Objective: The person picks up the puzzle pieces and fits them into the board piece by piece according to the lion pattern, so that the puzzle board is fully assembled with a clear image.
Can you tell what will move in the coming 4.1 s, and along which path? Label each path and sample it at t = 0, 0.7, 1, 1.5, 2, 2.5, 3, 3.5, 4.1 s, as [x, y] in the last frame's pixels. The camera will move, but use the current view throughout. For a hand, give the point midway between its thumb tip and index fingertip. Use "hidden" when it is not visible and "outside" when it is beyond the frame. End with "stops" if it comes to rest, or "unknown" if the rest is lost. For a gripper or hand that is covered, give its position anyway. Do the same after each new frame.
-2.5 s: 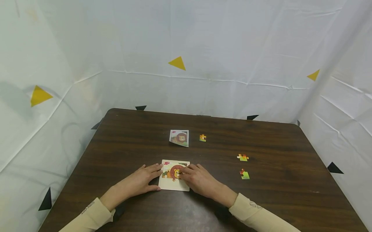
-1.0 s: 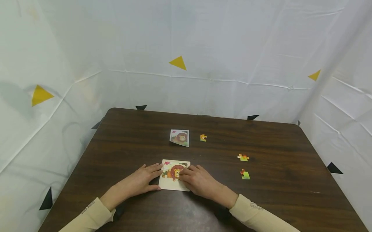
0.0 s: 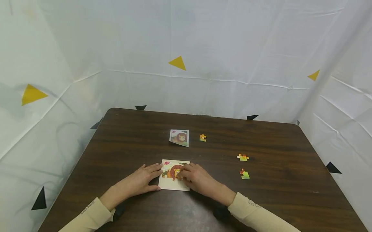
right hand: [182, 176] [183, 175] [184, 175] [184, 177] [198, 163] [215, 147] [206, 138] [202, 136] [201, 139]

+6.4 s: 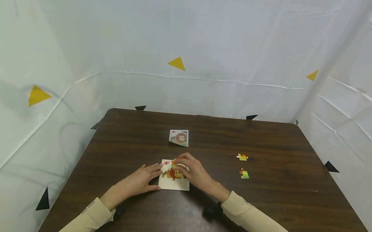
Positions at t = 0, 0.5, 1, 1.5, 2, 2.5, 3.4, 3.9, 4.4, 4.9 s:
orange lion cub puzzle piece: [175, 164] [166, 174] [166, 177] [165, 178] [165, 181] stops
right hand: [177, 165] [168, 176] [167, 177] [168, 180] [167, 181] [163, 184] [184, 175] [205, 159] [226, 154] [240, 154]

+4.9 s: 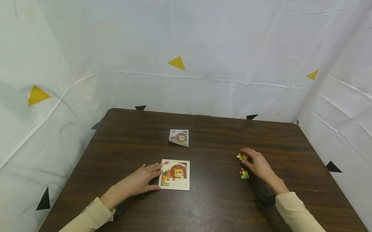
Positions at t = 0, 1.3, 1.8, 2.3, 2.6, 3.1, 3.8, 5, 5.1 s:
yellow-green puzzle piece with white tab: [242, 157] [242, 158] [241, 156] [238, 155] [237, 154] [236, 154] [228, 154] [213, 158] [212, 159]
right hand: [240, 154] [240, 156] [240, 154] [237, 152] [235, 152] [234, 152] [227, 152] [213, 156] [212, 157]

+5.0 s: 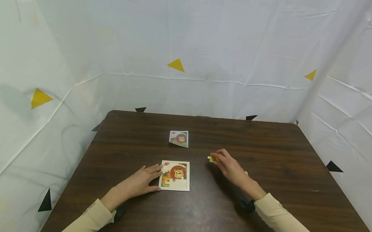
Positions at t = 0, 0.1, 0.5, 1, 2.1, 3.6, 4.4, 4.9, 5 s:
yellow-green puzzle piece with white tab: [213, 159] [212, 159] [207, 159] [197, 160] [178, 174] [174, 180] stops
right hand: [212, 157] [212, 157] [207, 158] [198, 159] [178, 171] [174, 182] [175, 183] stops

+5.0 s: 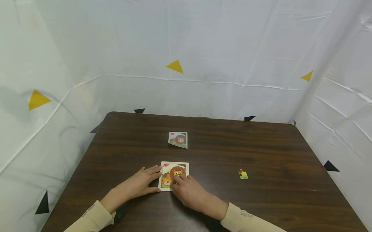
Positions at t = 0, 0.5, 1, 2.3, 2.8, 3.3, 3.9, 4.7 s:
right hand: [175, 186] [180, 184] [210, 167] [247, 162] [243, 168] [238, 172] [236, 173] [237, 174]

